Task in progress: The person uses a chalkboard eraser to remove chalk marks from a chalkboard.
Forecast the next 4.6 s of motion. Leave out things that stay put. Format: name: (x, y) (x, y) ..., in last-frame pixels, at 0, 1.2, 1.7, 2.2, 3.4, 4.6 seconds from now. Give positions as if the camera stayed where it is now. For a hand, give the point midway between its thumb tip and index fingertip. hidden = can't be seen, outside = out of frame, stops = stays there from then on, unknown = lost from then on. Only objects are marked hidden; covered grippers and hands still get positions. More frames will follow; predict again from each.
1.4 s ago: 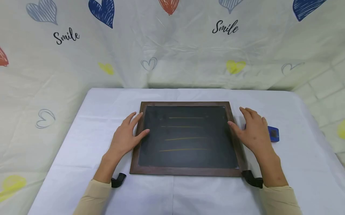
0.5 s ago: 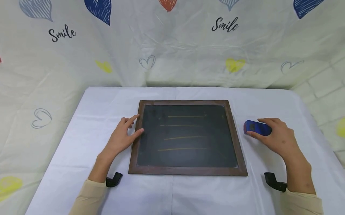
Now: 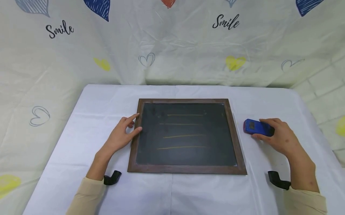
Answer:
blue chalkboard eraser: (259, 128) (253, 121) (244, 115) (235, 111) (215, 110) (200, 109)
right hand: (263, 128) (257, 120) (248, 115) (239, 111) (219, 110) (203, 109)

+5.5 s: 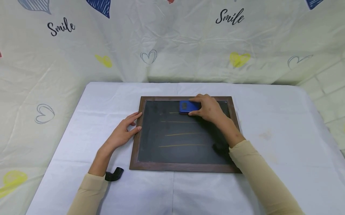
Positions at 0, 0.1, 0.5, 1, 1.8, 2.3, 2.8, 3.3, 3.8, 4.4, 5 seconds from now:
blue chalkboard eraser: (190, 107) (189, 107) (177, 108) (168, 109) (168, 109) (172, 109) (184, 110) (196, 110) (208, 110) (214, 111) (215, 117)
right hand: (194, 107) (192, 106) (180, 107) (171, 109) (171, 109) (177, 109) (188, 110) (201, 110) (213, 111) (219, 112) (221, 117)

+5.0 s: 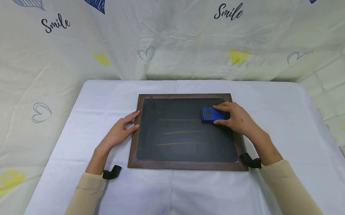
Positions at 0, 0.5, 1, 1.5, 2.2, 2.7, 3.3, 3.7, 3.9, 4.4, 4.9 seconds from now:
blue chalkboard eraser: (214, 115) (215, 117) (212, 118) (206, 117) (194, 116) (183, 116) (168, 117) (161, 117) stops
right hand: (219, 115) (219, 118) (217, 117) (210, 117) (198, 116) (187, 116) (171, 116) (164, 117) stops

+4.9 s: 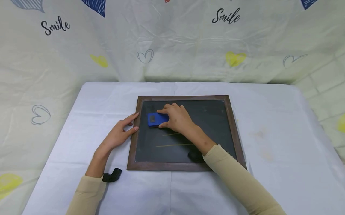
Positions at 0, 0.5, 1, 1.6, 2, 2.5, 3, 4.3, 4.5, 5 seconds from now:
blue chalkboard eraser: (158, 119) (172, 119) (183, 119) (199, 119) (209, 119) (213, 120) (219, 126) (210, 130) (207, 130) (199, 129)
right hand: (162, 119) (176, 119) (186, 119) (203, 118) (213, 119) (218, 120) (224, 126) (214, 130) (210, 129) (202, 129)

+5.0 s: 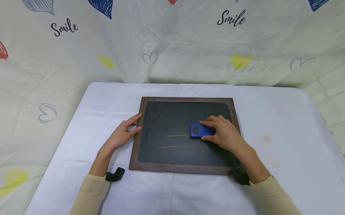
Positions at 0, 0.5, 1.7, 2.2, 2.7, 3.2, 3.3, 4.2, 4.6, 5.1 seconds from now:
blue chalkboard eraser: (202, 131) (195, 130) (165, 131) (159, 131) (161, 131) (173, 130) (175, 129) (195, 128) (205, 128) (211, 127)
right hand: (206, 131) (199, 130) (168, 130) (162, 131) (165, 130) (176, 129) (179, 129) (200, 129) (210, 128) (217, 128)

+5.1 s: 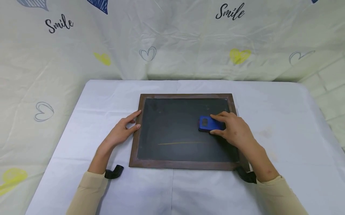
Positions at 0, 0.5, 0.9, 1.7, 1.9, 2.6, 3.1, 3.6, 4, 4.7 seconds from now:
blue chalkboard eraser: (211, 124) (214, 124) (220, 130) (225, 141) (225, 141) (217, 141) (212, 141) (205, 140) (196, 139) (176, 141)
right hand: (216, 124) (218, 124) (225, 130) (230, 141) (229, 141) (221, 141) (216, 140) (209, 140) (199, 140) (178, 141)

